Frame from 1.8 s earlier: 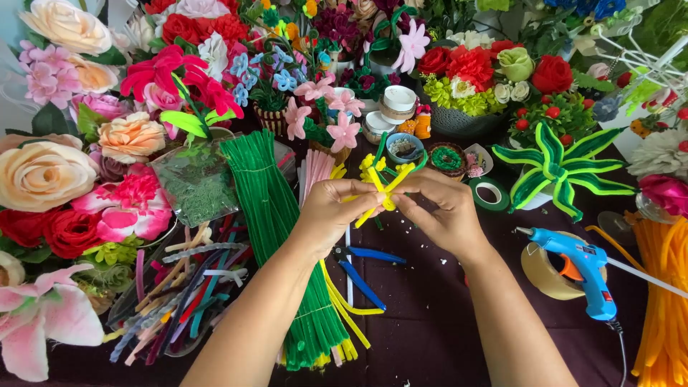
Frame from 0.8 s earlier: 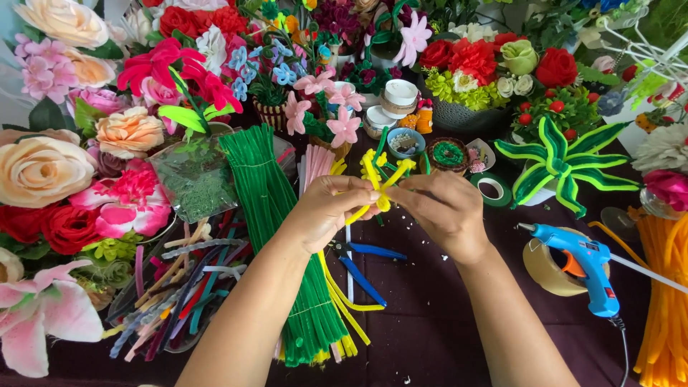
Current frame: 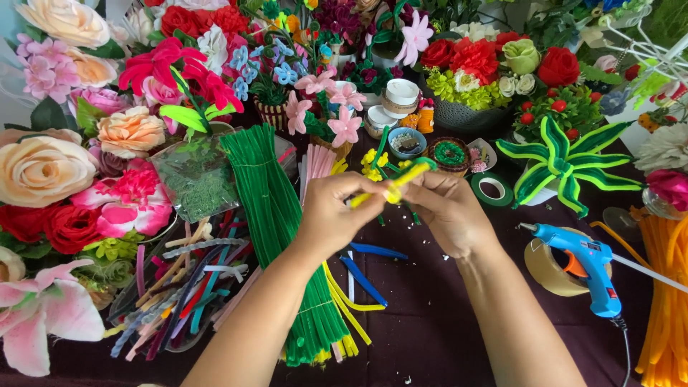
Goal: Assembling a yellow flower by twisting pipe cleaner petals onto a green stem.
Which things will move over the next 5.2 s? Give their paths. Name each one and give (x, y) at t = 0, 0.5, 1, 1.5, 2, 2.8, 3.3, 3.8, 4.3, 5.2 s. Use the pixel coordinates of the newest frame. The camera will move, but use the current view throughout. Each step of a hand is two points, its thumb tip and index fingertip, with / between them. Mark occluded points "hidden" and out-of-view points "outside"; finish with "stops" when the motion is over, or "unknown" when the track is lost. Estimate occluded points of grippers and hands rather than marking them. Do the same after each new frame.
yellow pipe cleaner flower with green stem: (391, 191) (380, 177) (384, 181) (385, 182) (385, 182) (380, 172) (378, 176) (377, 179) (378, 181) (379, 186)
left hand: (389, 196)/(392, 190) (374, 182)/(374, 173) (381, 187)/(382, 175) (380, 190)/(382, 175) (382, 190)/(382, 175) (377, 178)/(377, 168) (382, 178)/(383, 171) (375, 170)/(375, 167) (375, 179)/(375, 173) (379, 177)/(378, 182)
right hand: (391, 187)/(392, 193) (402, 166)/(394, 168) (394, 175)/(391, 186) (394, 172)/(392, 187) (395, 170)/(396, 191) (381, 182)/(379, 188) (394, 175)/(389, 177) (405, 175)/(397, 169) (403, 179)/(391, 172) (389, 197)/(387, 196)

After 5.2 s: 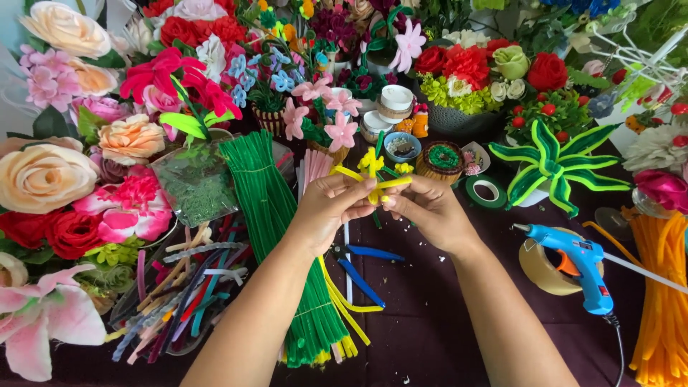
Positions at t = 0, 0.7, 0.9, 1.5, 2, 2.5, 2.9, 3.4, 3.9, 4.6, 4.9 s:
left hand: (375, 181)/(374, 186) (382, 188)/(383, 183) (381, 188)/(381, 182) (374, 183)/(374, 178) (382, 192)/(383, 187) (374, 192)/(375, 188) (375, 188)/(376, 188) (380, 195)/(376, 199) (386, 195)/(381, 190) (370, 186)/(373, 179) (377, 193)/(378, 191)
right hand: (385, 200)/(383, 200) (381, 196)/(386, 194) (378, 193)/(383, 192) (377, 188)/(380, 185) (384, 190)/(391, 192) (383, 192)/(389, 190) (400, 192)/(383, 192) (401, 197)/(387, 198) (388, 191)/(383, 194) (391, 185)/(391, 173) (394, 192)/(383, 192)

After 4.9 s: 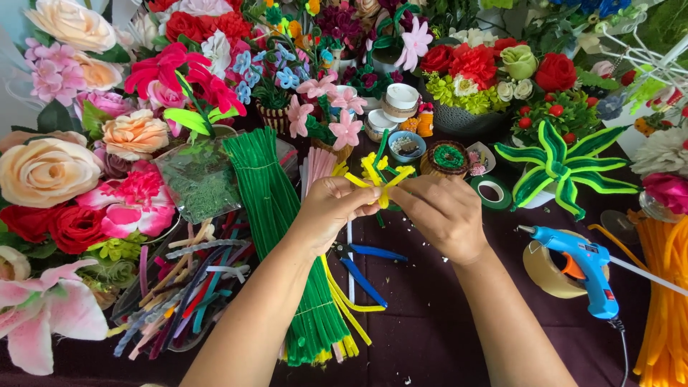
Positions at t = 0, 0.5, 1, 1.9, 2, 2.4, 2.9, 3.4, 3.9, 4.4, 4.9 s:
yellow pipe cleaner flower with green stem: (383, 192) (384, 195) (387, 188) (381, 178) (378, 178) (380, 179) (375, 181) (383, 186) stops
left hand: (382, 192)/(383, 190) (383, 194)/(383, 193) (390, 193)/(386, 186) (380, 178)/(380, 174) (375, 177)/(376, 174) (373, 170)/(377, 171) (376, 180)/(376, 175) (381, 187)/(382, 177) (378, 179)/(382, 173) (384, 188)/(385, 178) (388, 193)/(387, 182)
right hand: (400, 191)/(388, 191) (403, 198)/(387, 193) (393, 189)/(397, 191) (386, 183)/(382, 188) (385, 183)/(384, 185) (399, 177)/(394, 165) (399, 180)/(385, 174) (400, 194)/(391, 189) (389, 194)/(391, 190) (384, 193)/(391, 187) (382, 190)/(391, 191)

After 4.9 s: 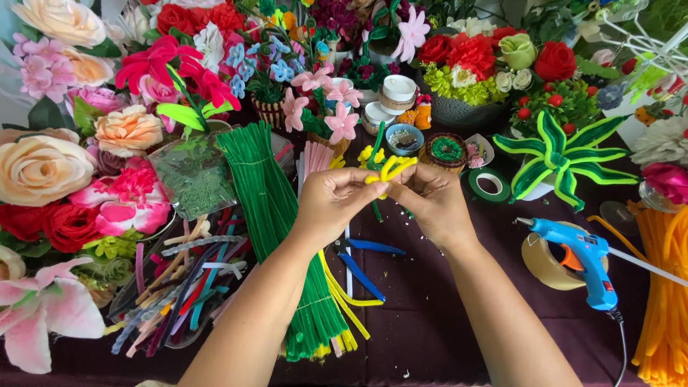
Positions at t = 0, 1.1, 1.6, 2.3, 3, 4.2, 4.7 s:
left hand: (386, 187)/(385, 176) (376, 183)/(378, 175) (380, 186)/(382, 178) (388, 197)/(390, 186) (382, 189)/(383, 187) (379, 185)/(379, 176) (374, 176)/(375, 169)
right hand: (380, 184)/(390, 185) (393, 182)/(385, 180) (399, 191)/(388, 186) (396, 176)/(397, 177) (400, 194)/(389, 193) (393, 176)/(390, 183) (395, 171)/(381, 175)

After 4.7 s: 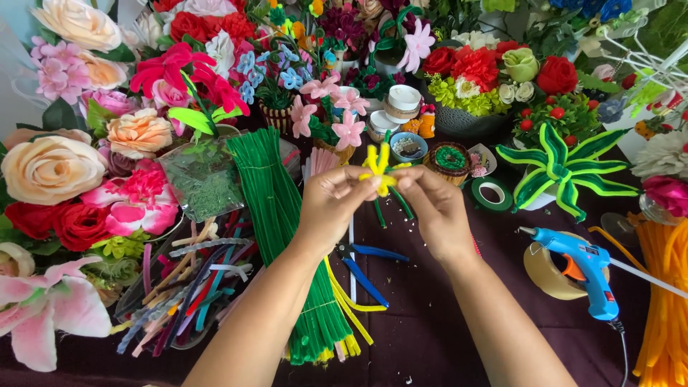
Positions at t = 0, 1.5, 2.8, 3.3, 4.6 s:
left hand: (381, 182)/(382, 175) (382, 184)/(382, 174) (379, 177)/(376, 164) (372, 173)/(376, 166) (392, 190)/(391, 176)
right hand: (401, 178)/(388, 181) (405, 177)/(401, 175) (396, 179)/(390, 189) (407, 189)/(389, 179) (388, 192)/(395, 187)

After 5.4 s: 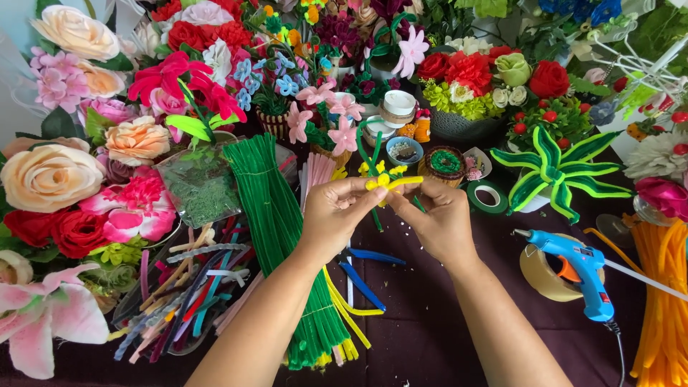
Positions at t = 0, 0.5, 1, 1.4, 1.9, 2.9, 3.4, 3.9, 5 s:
left hand: (386, 192)/(387, 182) (384, 189)/(387, 183) (384, 188)/(386, 186) (372, 181)/(375, 177) (386, 190)/(385, 189) (377, 180)/(374, 174) (378, 187)/(378, 176) (377, 191)/(378, 183) (381, 193)/(383, 182)
right hand: (382, 194)/(391, 191) (388, 193)/(388, 193) (389, 193)/(387, 199) (392, 191)/(397, 175) (393, 195)/(383, 192) (387, 188)/(382, 195) (383, 189)/(385, 199) (397, 195)/(388, 191) (392, 181)/(388, 185)

